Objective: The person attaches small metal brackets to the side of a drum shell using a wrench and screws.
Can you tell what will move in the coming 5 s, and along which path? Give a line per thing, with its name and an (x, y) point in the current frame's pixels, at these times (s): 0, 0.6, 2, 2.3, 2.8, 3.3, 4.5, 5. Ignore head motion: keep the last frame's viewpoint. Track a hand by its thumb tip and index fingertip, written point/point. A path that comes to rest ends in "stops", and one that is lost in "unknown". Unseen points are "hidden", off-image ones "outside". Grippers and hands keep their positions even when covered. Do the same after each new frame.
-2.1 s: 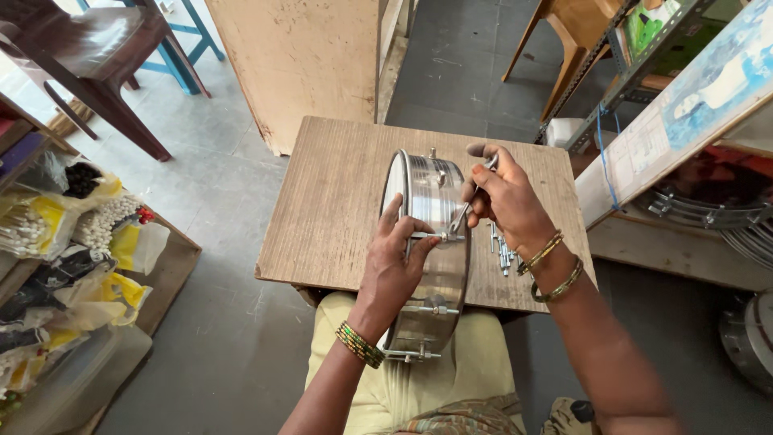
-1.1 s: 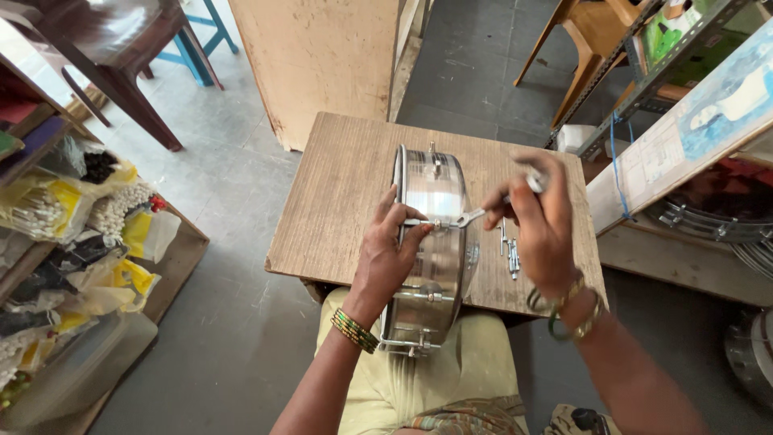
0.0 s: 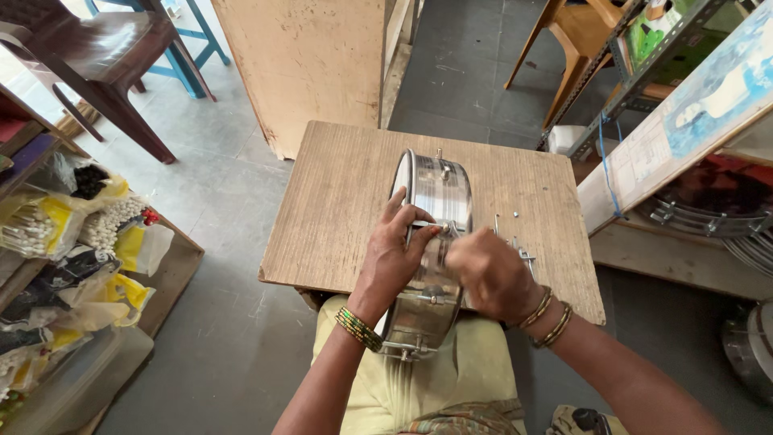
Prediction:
steel wrench: (459, 242) (473, 205) (457, 262) (508, 209) (479, 205) (515, 239) (469, 272) (469, 272)
metal tension bolt: (430, 225) (435, 237) (436, 228) (441, 228) (437, 229) (422, 222) (420, 198) (425, 196)
left hand: (435, 229)/(426, 221) (444, 242)/(435, 233) (441, 232)/(433, 222) (439, 232)/(432, 223) (440, 232)/(432, 223) (421, 225)/(412, 215) (425, 202)/(402, 186) (428, 198)/(403, 184)
right hand: (462, 257)/(461, 250) (477, 175)/(470, 173) (455, 297)/(445, 304) (522, 183)/(516, 178) (480, 181)/(476, 176) (511, 236)/(513, 235) (444, 207)/(441, 188) (449, 201)/(452, 191)

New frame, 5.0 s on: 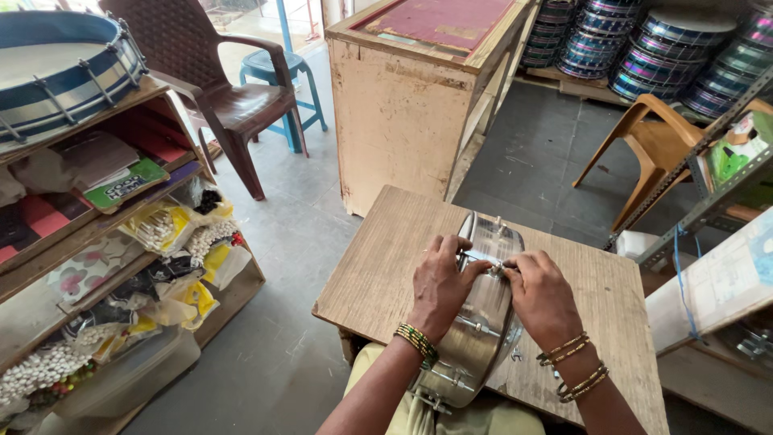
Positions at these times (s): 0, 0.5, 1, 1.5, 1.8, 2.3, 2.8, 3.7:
left hand: (489, 265)/(467, 248) (489, 264)/(467, 248) (488, 262)/(467, 246) (483, 260)/(463, 246) (481, 261)/(461, 248) (491, 264)/(466, 247) (491, 258)/(459, 260) (480, 251)/(462, 239)
right hand: (507, 272)/(512, 264) (507, 274)/(512, 261) (488, 277)/(504, 248) (485, 298)/(500, 265) (501, 276)/(514, 245) (505, 275)/(504, 258) (507, 276)/(510, 269) (509, 270)/(516, 260)

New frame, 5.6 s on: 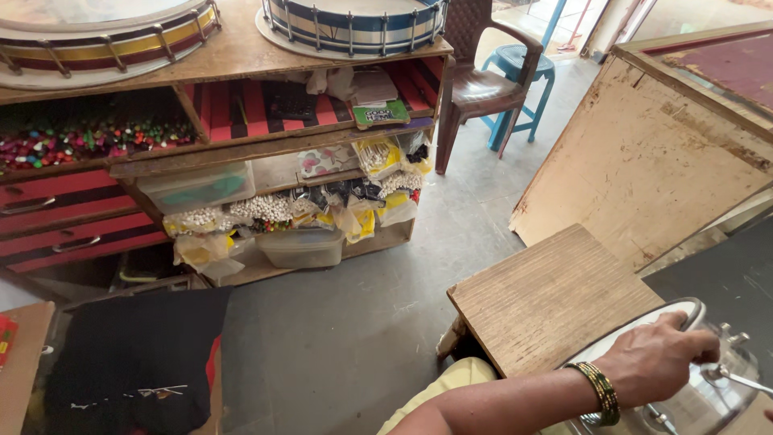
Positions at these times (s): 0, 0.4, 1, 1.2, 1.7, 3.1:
chrome snare drum: (670, 381) (659, 399) (685, 391) (692, 409) (677, 386) outside
metal tension bolt: hidden (771, 362) outside outside hidden hidden
left hand: (687, 357)/(712, 360) (688, 373)/(716, 364) (708, 409)/(676, 365) (709, 434)/(671, 384) (693, 408)/(656, 363) (675, 422)/(660, 399)

